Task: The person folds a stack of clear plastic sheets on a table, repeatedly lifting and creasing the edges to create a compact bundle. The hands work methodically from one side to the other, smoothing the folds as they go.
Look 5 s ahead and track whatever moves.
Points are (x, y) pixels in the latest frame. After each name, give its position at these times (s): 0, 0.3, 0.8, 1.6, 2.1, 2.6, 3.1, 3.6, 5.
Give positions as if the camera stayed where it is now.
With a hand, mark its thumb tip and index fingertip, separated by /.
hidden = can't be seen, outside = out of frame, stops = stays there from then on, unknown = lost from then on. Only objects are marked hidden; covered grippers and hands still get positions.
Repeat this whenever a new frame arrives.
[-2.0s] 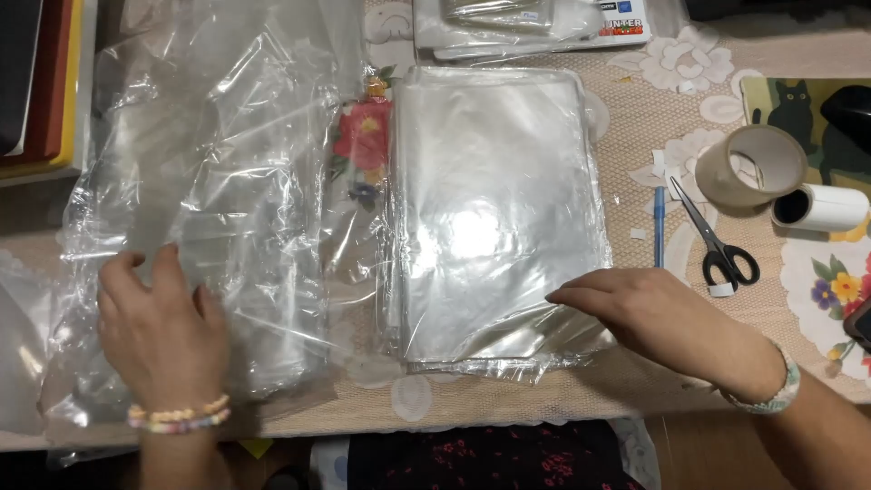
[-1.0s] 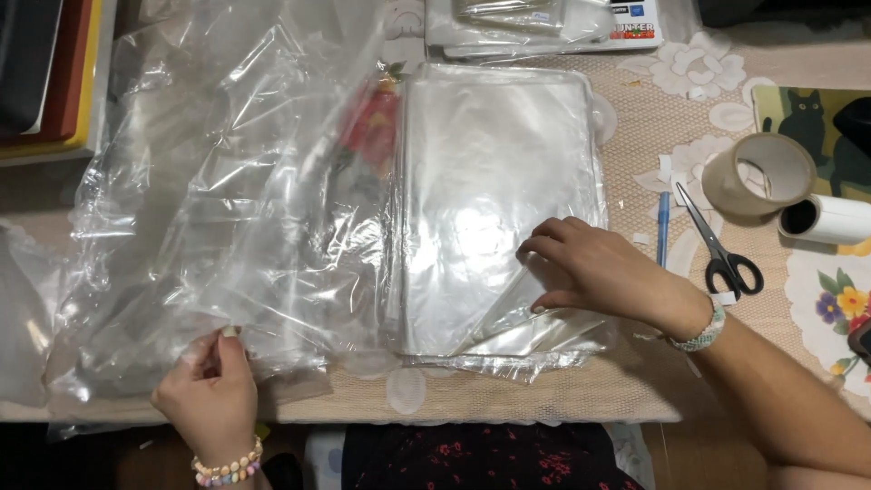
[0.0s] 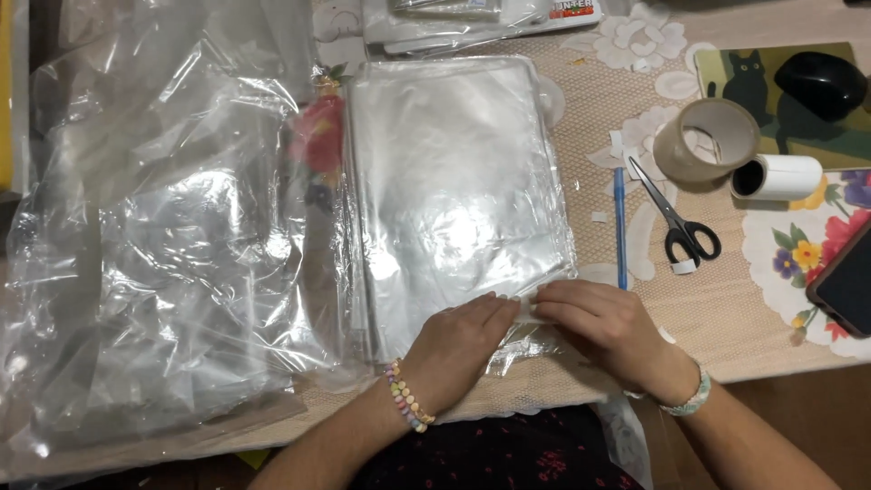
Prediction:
clear plastic sheet: (456, 207) (458, 208) (253, 224) (217, 243) (217, 243) hidden hidden hidden hidden
clear plastic sheet: hidden hidden (457, 212) (459, 207) (458, 205) (309, 207) (210, 243) stops
left hand: (489, 339)/(517, 306) (496, 317)/(496, 319) (210, 333)/(192, 333) (481, 333)/(504, 290) (481, 300)/(490, 293) (240, 319)/(233, 306) (143, 385)/(176, 430) (527, 217)/(515, 145) (453, 284)/(478, 266)
right hand: (540, 324)/(536, 311) (533, 312)/(521, 289) (529, 319)/(519, 298) (528, 320)/(527, 294) (526, 303)/(520, 286) (528, 319)/(524, 294) (525, 310)/(522, 293) (535, 269)/(516, 265) (513, 248)/(498, 243)

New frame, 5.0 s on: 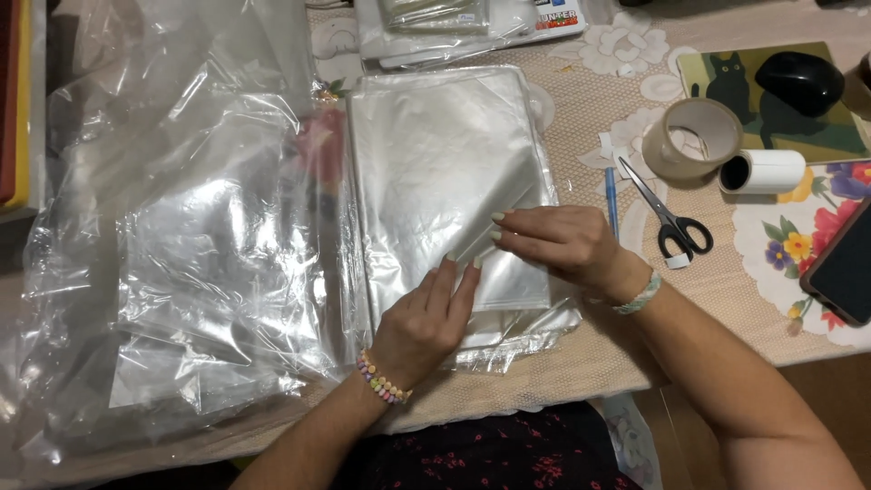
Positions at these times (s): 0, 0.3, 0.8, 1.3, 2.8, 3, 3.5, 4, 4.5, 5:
clear plastic sheet: (449, 207) (447, 202) (448, 201) (448, 202) (451, 201) (450, 201) (455, 205) (455, 203) (257, 242) (241, 236)
left hand: (453, 283)/(476, 265) (434, 302)/(448, 265) (429, 299)/(463, 268) (427, 299)/(462, 267) (479, 295)/(513, 274) (480, 302)/(515, 281) (518, 334)/(517, 323) (467, 296)/(470, 279) (225, 382)/(178, 349) (453, 313)/(446, 287)
right hand: (509, 245)/(494, 241) (503, 247)/(490, 244) (562, 206)/(554, 160) (522, 258)/(506, 232) (517, 276)/(492, 237) (533, 280)/(505, 228) (552, 251)/(526, 232) (549, 250)/(520, 237) (543, 275)/(517, 248) (545, 283)/(518, 234)

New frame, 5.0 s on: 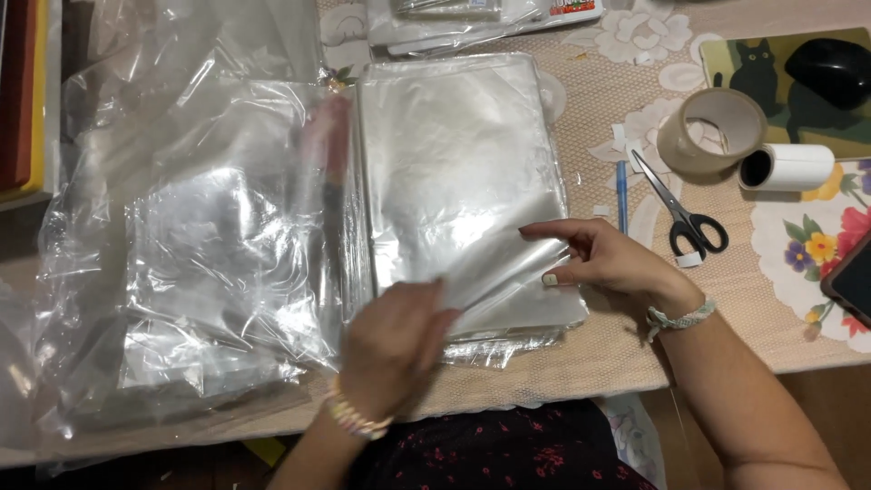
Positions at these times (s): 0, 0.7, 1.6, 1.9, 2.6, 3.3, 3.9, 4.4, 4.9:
clear plastic sheet: (460, 195) (464, 196) (242, 204) (239, 226) (239, 226) hidden hidden hidden hidden
clear plastic sheet: hidden hidden (457, 198) (461, 194) (467, 196) (323, 205) (247, 222) (247, 222) hidden
left hand: (451, 307)/(445, 281) (522, 310)/(522, 302) (166, 349)/(131, 321) (483, 291)/(476, 249) (505, 278)/(511, 256) (268, 291)/(248, 265) (356, 297)/(331, 260) (514, 298)/(539, 279) (497, 273)/(479, 268)
right hand: (549, 279)/(523, 228) (545, 247)/(530, 210) (536, 273)/(519, 225) (538, 270)/(524, 214) (563, 222)/(541, 185) (542, 255)/(529, 228) (560, 270)/(544, 264) (554, 274)/(539, 263) (544, 273)/(525, 226)

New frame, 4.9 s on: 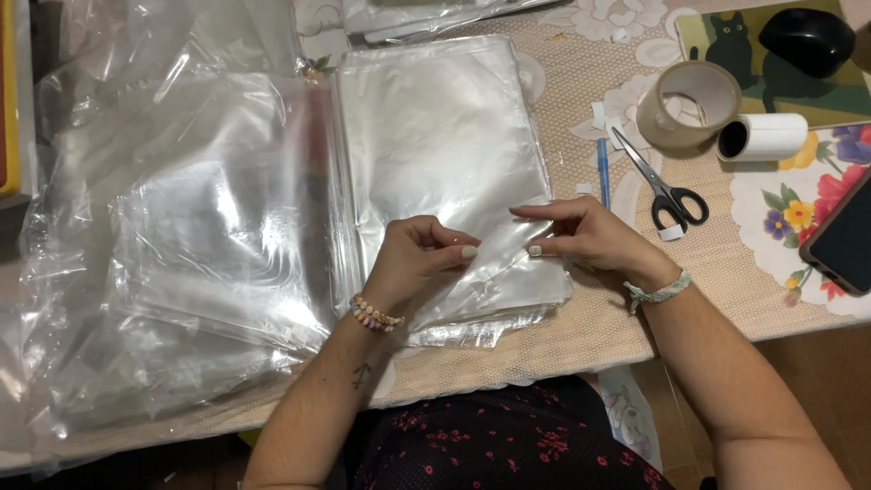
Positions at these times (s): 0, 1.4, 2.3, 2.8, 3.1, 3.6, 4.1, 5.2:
clear plastic sheet: (435, 174) (231, 211) hidden hidden hidden hidden hidden hidden
clear plastic sheet: hidden (441, 176) (397, 172) (232, 208) (228, 209) (228, 209) (228, 209) hidden
clear plastic sheet: hidden hidden hidden (438, 173) (438, 174) (441, 174) (440, 174) (231, 216)
left hand: (479, 253)/(461, 249) (481, 288)/(500, 268) (391, 248)/(362, 236) (173, 372)/(102, 337) (352, 300)/(335, 273) (480, 273)/(489, 253) (487, 276)/(477, 263) (169, 357)/(176, 367)
right hand: (525, 252)/(505, 206) (533, 256)/(520, 249) (531, 257)/(531, 192) (524, 258)/(507, 215) (522, 258)/(506, 219) (519, 260)/(506, 218) (523, 254)/(513, 235) (527, 255)/(520, 246)

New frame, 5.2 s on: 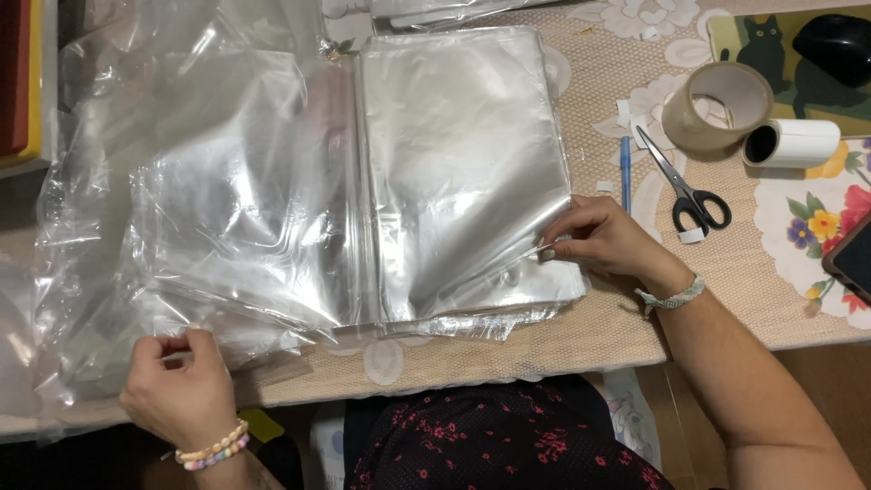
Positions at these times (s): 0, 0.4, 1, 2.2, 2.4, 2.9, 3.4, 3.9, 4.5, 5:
clear plastic sheet: (463, 166) (466, 168) (463, 164) (249, 185) (262, 186) (262, 186) (262, 186) hidden hidden hidden
clear plastic sheet: hidden hidden hidden (465, 166) (467, 168) (467, 166) (463, 164) (396, 166) (264, 189) (264, 189)
left hand: (184, 333)/(190, 344) (502, 279)/(513, 246) (504, 250)/(493, 217) (196, 315)/(140, 318) (253, 284)/(177, 285) (500, 261)/(509, 238) (486, 258)/(474, 225) (358, 240)/(311, 205) (333, 267)/(305, 242) (504, 249)/(508, 238)
right hand: (546, 253)/(540, 244) (548, 255)/(542, 240) (545, 255)/(556, 210) (547, 252)/(539, 238) (548, 253)/(540, 241) (544, 254)/(538, 241) (544, 257)/(554, 213) (540, 254)/(537, 239) (545, 250)/(540, 238) (548, 253)/(547, 221)

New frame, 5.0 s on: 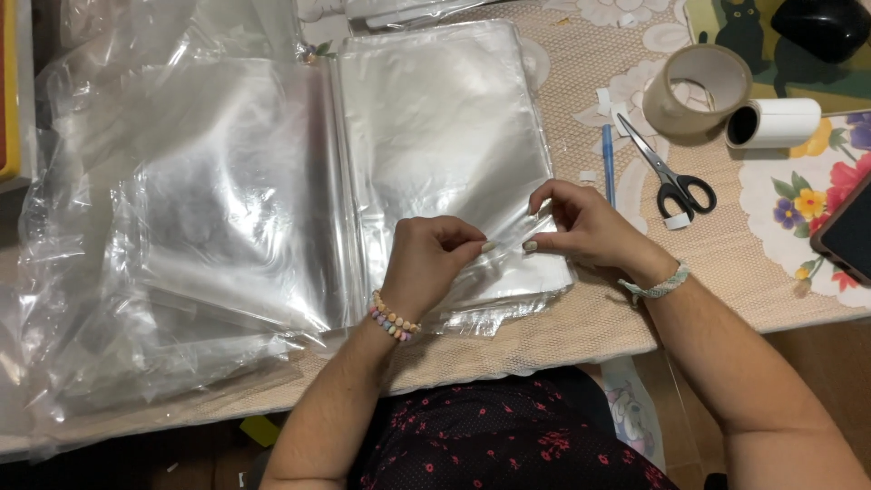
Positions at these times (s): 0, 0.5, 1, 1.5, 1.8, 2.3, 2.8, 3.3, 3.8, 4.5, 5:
clear plastic sheet: (442, 163) (426, 162) (233, 196) (233, 196) (233, 196) (233, 196) hidden hidden hidden hidden hidden
clear plastic sheet: hidden hidden (442, 162) (443, 161) (442, 162) (439, 162) (355, 163) (237, 196) stops
left hand: (483, 246)/(486, 234) (430, 231)/(413, 230) (158, 355)/(156, 365) (478, 269)/(464, 218) (467, 251)/(468, 197) (477, 258)/(461, 203) (323, 255)/(260, 219) (134, 352)/(61, 343) (494, 260)/(510, 246) (491, 241)/(493, 229) (511, 265)/(502, 224)
right hand: (529, 247)/(527, 215) (527, 247)/(538, 196) (524, 245)/(512, 203) (523, 250)/(514, 205) (520, 251)/(513, 195) (527, 237)/(542, 186) (525, 246)/(519, 231) (530, 240)/(523, 231) (529, 245)/(524, 231) (528, 242)/(530, 215) (528, 234)/(521, 223)

